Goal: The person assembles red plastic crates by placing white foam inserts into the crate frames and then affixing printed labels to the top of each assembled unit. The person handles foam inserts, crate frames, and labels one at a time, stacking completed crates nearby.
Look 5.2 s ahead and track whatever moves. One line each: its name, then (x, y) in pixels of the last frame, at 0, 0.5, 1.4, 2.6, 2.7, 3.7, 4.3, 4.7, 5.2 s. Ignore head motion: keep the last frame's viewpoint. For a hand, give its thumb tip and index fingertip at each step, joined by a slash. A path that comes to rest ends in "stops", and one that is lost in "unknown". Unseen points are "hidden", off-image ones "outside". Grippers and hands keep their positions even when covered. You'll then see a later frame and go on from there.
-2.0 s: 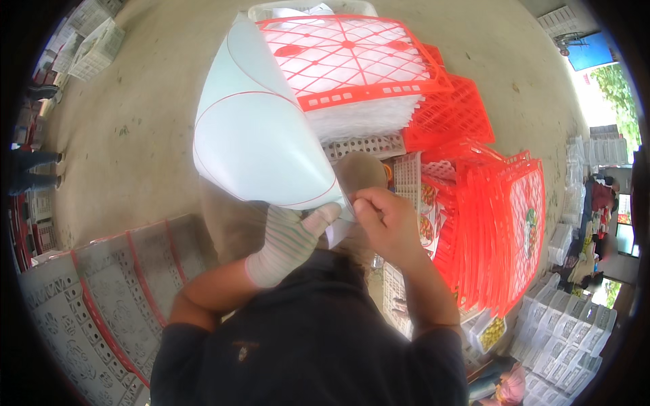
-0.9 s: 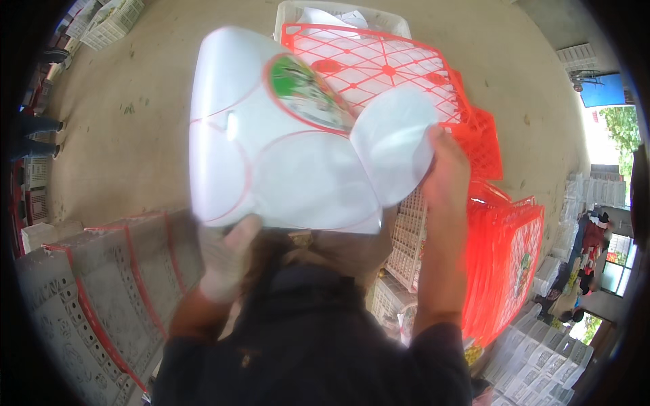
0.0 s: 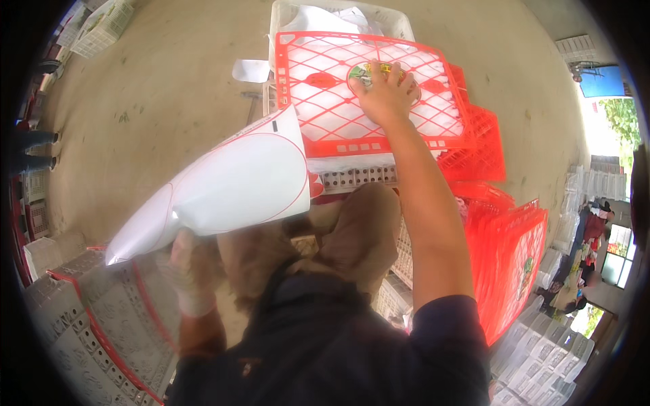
large white label backing sheet: (223, 189) (197, 194) (185, 192) (288, 234) (283, 230) (279, 242) (283, 234) (287, 234) (290, 237)
large oval fruit label: (374, 78) (381, 79) hidden (533, 274) stops
large oval fruit label: hidden hidden hidden (357, 204) (356, 198) (305, 224) (308, 216) (311, 215) (319, 218)
red plastic lattice crate lid: (376, 83) (378, 85) (483, 12) (529, 269) stops
red plastic lattice crate lid: hidden hidden (507, 175) (507, 175) (507, 175) (470, 141) (478, 135) (490, 121) (427, 80)
left hand: (201, 229)/(183, 214) (167, 234)/(158, 212) (168, 218)/(157, 205) (292, 269)/(293, 239) (287, 266)/(287, 240) (230, 244)/(230, 229) (232, 232)/(235, 219) (236, 235)/(238, 218) (239, 236)/(245, 222)
right hand: (353, 81)/(376, 61) (382, 108)/(397, 75) (543, 89)/(538, 60) (404, 227)/(392, 205) (397, 228)/(393, 205) (436, 168)/(440, 157) (457, 168)/(459, 144) (477, 153)/(478, 131) (358, 171)/(348, 139)

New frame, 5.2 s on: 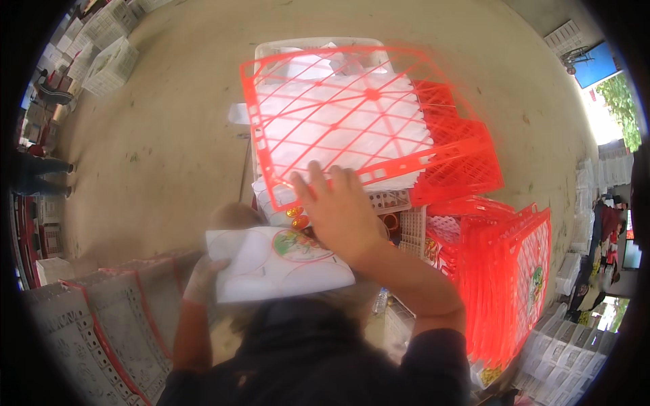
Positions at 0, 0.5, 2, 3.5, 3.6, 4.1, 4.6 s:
large white label backing sheet: (276, 264) (273, 267) (208, 274) (188, 218) (190, 216) (200, 223) (188, 209)
large oval fruit label: (303, 246) (303, 252) (279, 276) (197, 194) (199, 194) (232, 194) (278, 194)
red plastic lattice crate lid: (368, 101) (344, 111) (333, 121) stops
left hand: (228, 262)/(235, 250) (226, 262)/(233, 252) (137, 257)/(142, 225) (211, 245)/(232, 238) (216, 244)/(235, 237) (222, 250)/(228, 232) (199, 274)/(191, 259)
right hand: (319, 198)/(306, 169) (292, 187)/(281, 166) (302, 270)/(298, 247) (252, 233)/(248, 227) (255, 231)/(252, 226) (258, 237)/(263, 233) (341, 158)/(339, 166)

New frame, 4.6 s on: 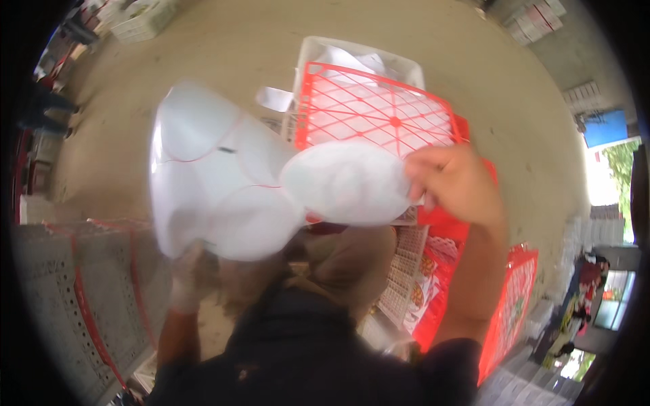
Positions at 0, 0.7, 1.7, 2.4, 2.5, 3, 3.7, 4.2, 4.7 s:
large white label backing sheet: (218, 178) (206, 215) (349, 26) (383, 75) stops
large oval fruit label: (347, 183) (390, 129) (376, 145) (375, 140) (378, 138) (389, 133) stops
small, mostly used sticker sheet: (310, 199) (310, 199) (310, 199) (310, 199) (310, 199) (296, 201) (274, 227) (322, 219) (322, 215)
small red oval sticker: hidden hidden hidden hidden (320, 199) (309, 205) (289, 252) (335, 237) (380, 206)
small red oval sticker: hidden hidden hidden (321, 212) (321, 212) (312, 218) (289, 262) (325, 254) (324, 259)
left hand: (208, 248)/(203, 230) (197, 239)/(199, 230) (336, 33)/(333, 40) (294, 41)/(290, 36) (249, 78)/(246, 68) (289, 186)/(270, 182) (253, 217)/(256, 200) (316, 253)/(312, 230) (315, 245)/(322, 239)
right hand: (409, 166)/(400, 172) (420, 148)/(418, 137) (349, 141)/(373, 122) (351, 134)/(373, 116) (352, 131)/(375, 114) (390, 177)/(414, 156) (302, 239)/(299, 230) (344, 224)/(347, 217) (334, 248)/(336, 244)

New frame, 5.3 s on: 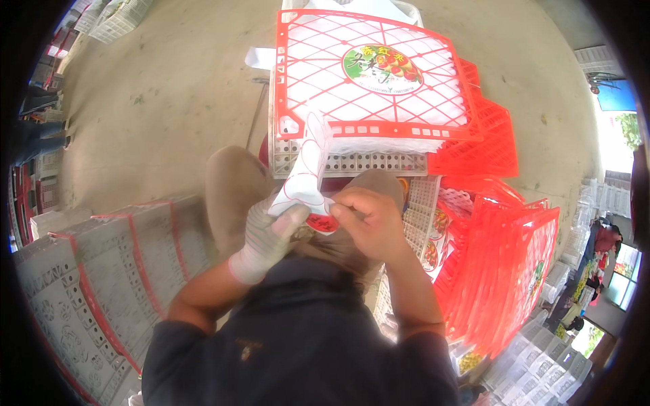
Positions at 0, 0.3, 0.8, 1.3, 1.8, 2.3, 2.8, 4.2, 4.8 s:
small, mostly used sticker sheet: (308, 173) (282, 149) (272, 166) (295, 134) (269, 136) (268, 137) (247, 122) (330, 11) (329, 10)
small red oval sticker: (426, 114) (446, 99) (437, 82) (438, 76) stops
small red oval sticker: (322, 222) (280, 211) (281, 200) (312, 159) (303, 169) (300, 168) (336, 101) (325, 57) (325, 57)
left hand: (298, 208)/(311, 193) (250, 194)/(251, 173) (252, 184)/(255, 177) (274, 161)/(282, 144) (281, 168)/(292, 170) (288, 175)/(299, 172) (232, 171)/(241, 177) outside/(320, 4) (260, 113)/(256, 103)
right hand: (332, 208)/(329, 200) (450, 94)/(447, 97) (429, 84)/(434, 80) (321, 138)/(320, 139) (300, 184)/(303, 159) (311, 180)/(306, 165) (355, 91)/(348, 99) (346, 97)/(370, 72) (460, 104)/(483, 105)

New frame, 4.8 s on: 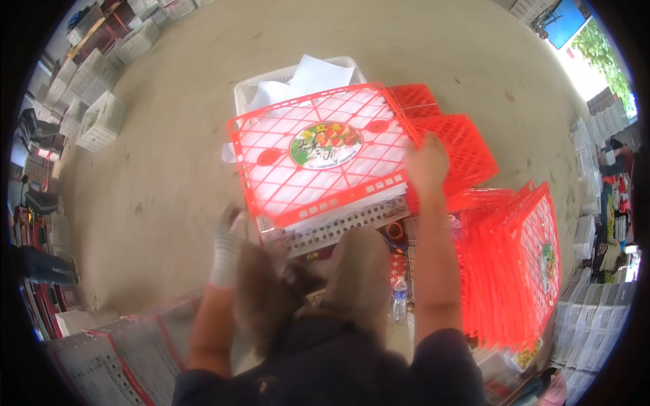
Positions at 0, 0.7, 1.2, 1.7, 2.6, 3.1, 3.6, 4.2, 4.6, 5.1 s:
large oval fruit label: (326, 145) (512, 153) (544, 271) (550, 270) stops
red plastic lattice crate lid: (326, 149) (476, 139) (538, 266) (544, 270) stops
red plastic lattice crate lid: (459, 152) (459, 152) (459, 152) (459, 152) (450, 153) (454, 135) (502, 106) (331, 129) (319, 135) (342, 140)
small red oval sticker: (377, 126) (586, 202) (543, 230) hidden hidden hidden hidden hidden hidden hidden
small red oval sticker: (269, 156) (486, 143) hidden hidden hidden hidden hidden hidden hidden hidden
left hand: (240, 211)/(235, 201) (274, 190)/(277, 153) (325, 215)/(329, 195) (300, 266)/(299, 254) (279, 294)/(280, 285) (287, 295)/(287, 286) (300, 295)/(298, 281) (232, 237)/(235, 226) (230, 236)/(232, 226) (321, 152)/(317, 122)
right hand: (405, 142)/(428, 131) (563, 273)/(566, 260) (538, 346)/(531, 346) (453, 256)/(459, 243) (425, 179)/(427, 173) (436, 162)/(441, 149) (474, 137)/(489, 127) (287, 210)/(280, 191) (274, 217)/(272, 201) (272, 243)/(270, 227)

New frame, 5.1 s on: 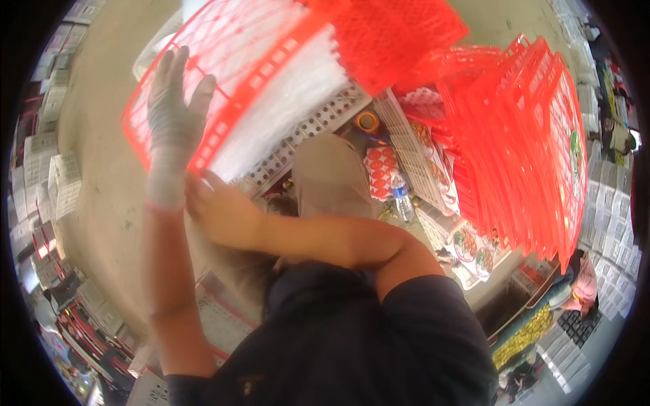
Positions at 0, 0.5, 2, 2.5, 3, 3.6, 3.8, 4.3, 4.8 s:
red plastic lattice crate lid: (234, 56) (214, 59) stops
full sheet of red oval stickers: (380, 173) (380, 173) (385, 174) (384, 172) (382, 174) (393, 136) (383, 155) (279, 245) (285, 269)
left hand: (207, 85)/(187, 57) (242, 101)/(214, 69) (249, 95)/(220, 64) unknown
right hand: (204, 216)/(194, 199) (370, 172)/(370, 177) (377, 172)/(374, 158) (384, 170)/(384, 169) (399, 170)/(396, 167) (439, 147)/(432, 137) (433, 132)/(426, 117) (309, 182)/(304, 164) (280, 215)/(277, 204)

